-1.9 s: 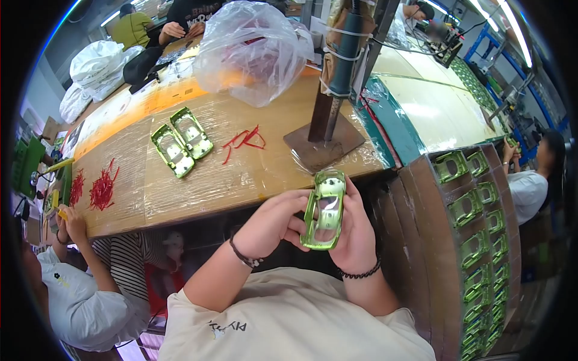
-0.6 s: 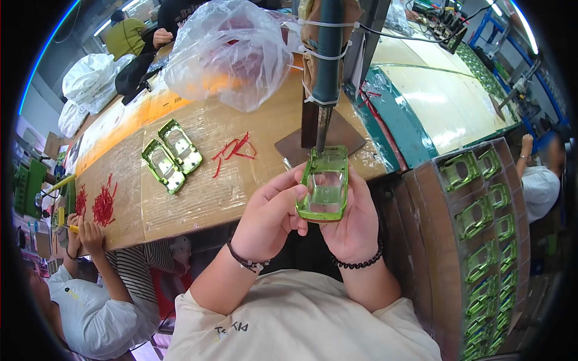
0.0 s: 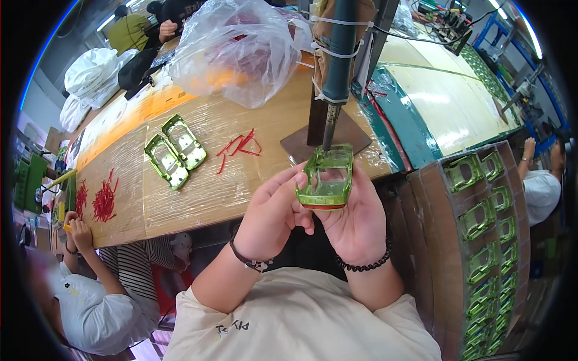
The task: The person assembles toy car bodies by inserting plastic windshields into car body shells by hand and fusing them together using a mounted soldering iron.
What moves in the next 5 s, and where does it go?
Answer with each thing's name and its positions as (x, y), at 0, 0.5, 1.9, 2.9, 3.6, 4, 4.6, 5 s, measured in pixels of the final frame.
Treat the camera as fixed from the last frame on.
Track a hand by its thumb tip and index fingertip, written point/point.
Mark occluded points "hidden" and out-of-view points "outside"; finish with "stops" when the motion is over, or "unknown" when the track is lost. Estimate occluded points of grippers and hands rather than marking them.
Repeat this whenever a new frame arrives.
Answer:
green toy car body shell: (326, 178) (321, 181) (320, 182) (365, 197) (422, 142) (427, 138) (420, 128) (420, 128)
green toy car body shell: (166, 162) (166, 162) (166, 162) (166, 162) (166, 162) (166, 161) (165, 192) (173, 207)
left hand: (297, 176)/(313, 166) (297, 183)/(301, 166) (293, 176)/(292, 162) (248, 255)/(249, 232) (156, 230)/(153, 217) (164, 186)/(155, 161) (176, 217)/(163, 202) (183, 232)/(173, 212)
right hand: (360, 163)/(328, 160) (346, 163)/(310, 156) (341, 168)/(303, 158) (384, 208)/(386, 172) (400, 122)/(408, 115) (404, 113)/(409, 94) (364, 174)/(370, 157) (348, 99)/(343, 97)

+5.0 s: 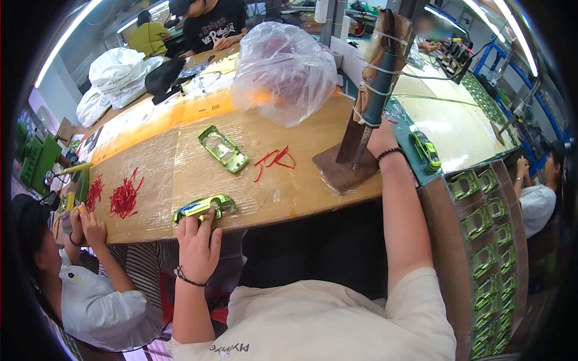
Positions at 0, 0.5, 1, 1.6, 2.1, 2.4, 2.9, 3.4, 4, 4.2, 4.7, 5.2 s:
green toy car body shell: (204, 209) (212, 206) (215, 205) (218, 204) (291, 272) (298, 275) (282, 252) (284, 241) (290, 240) (289, 240) (285, 235) (286, 234)
left hand: (219, 231)/(211, 211) (216, 226)/(196, 192) (217, 218)/(210, 200) (229, 207)/(209, 204) (293, 267)/(308, 257) (287, 259)/(314, 246) (248, 239)/(289, 227) (291, 256)/(277, 222) (292, 255)/(283, 233) (291, 254)/(282, 233) (285, 254)/(281, 228) (286, 254)/(283, 228)
right hand: (367, 125)/(363, 123) (362, 127)/(361, 125) (360, 125)/(360, 124) (378, 120)/(379, 113) (383, 199)/(396, 196) (339, 217)/(345, 212) (309, 222)/(308, 212) (305, 233)/(308, 226) (306, 236)/(312, 229) (303, 233)/(306, 226) (302, 228)/(307, 218) (303, 225)/(309, 216)

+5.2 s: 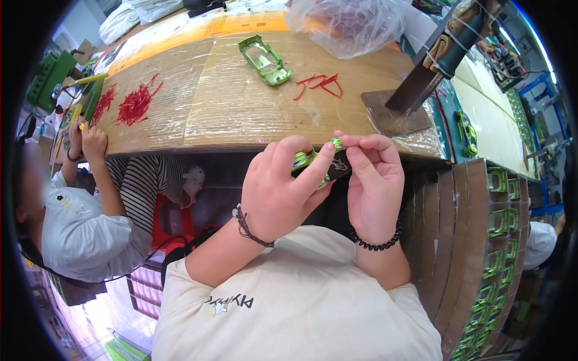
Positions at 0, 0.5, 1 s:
left hand: (318, 184)/(331, 147) (318, 183)/(331, 145) (323, 192)/(341, 159)
right hand: (354, 151)/(364, 142) (351, 149)/(359, 141) (348, 160)/(357, 154)

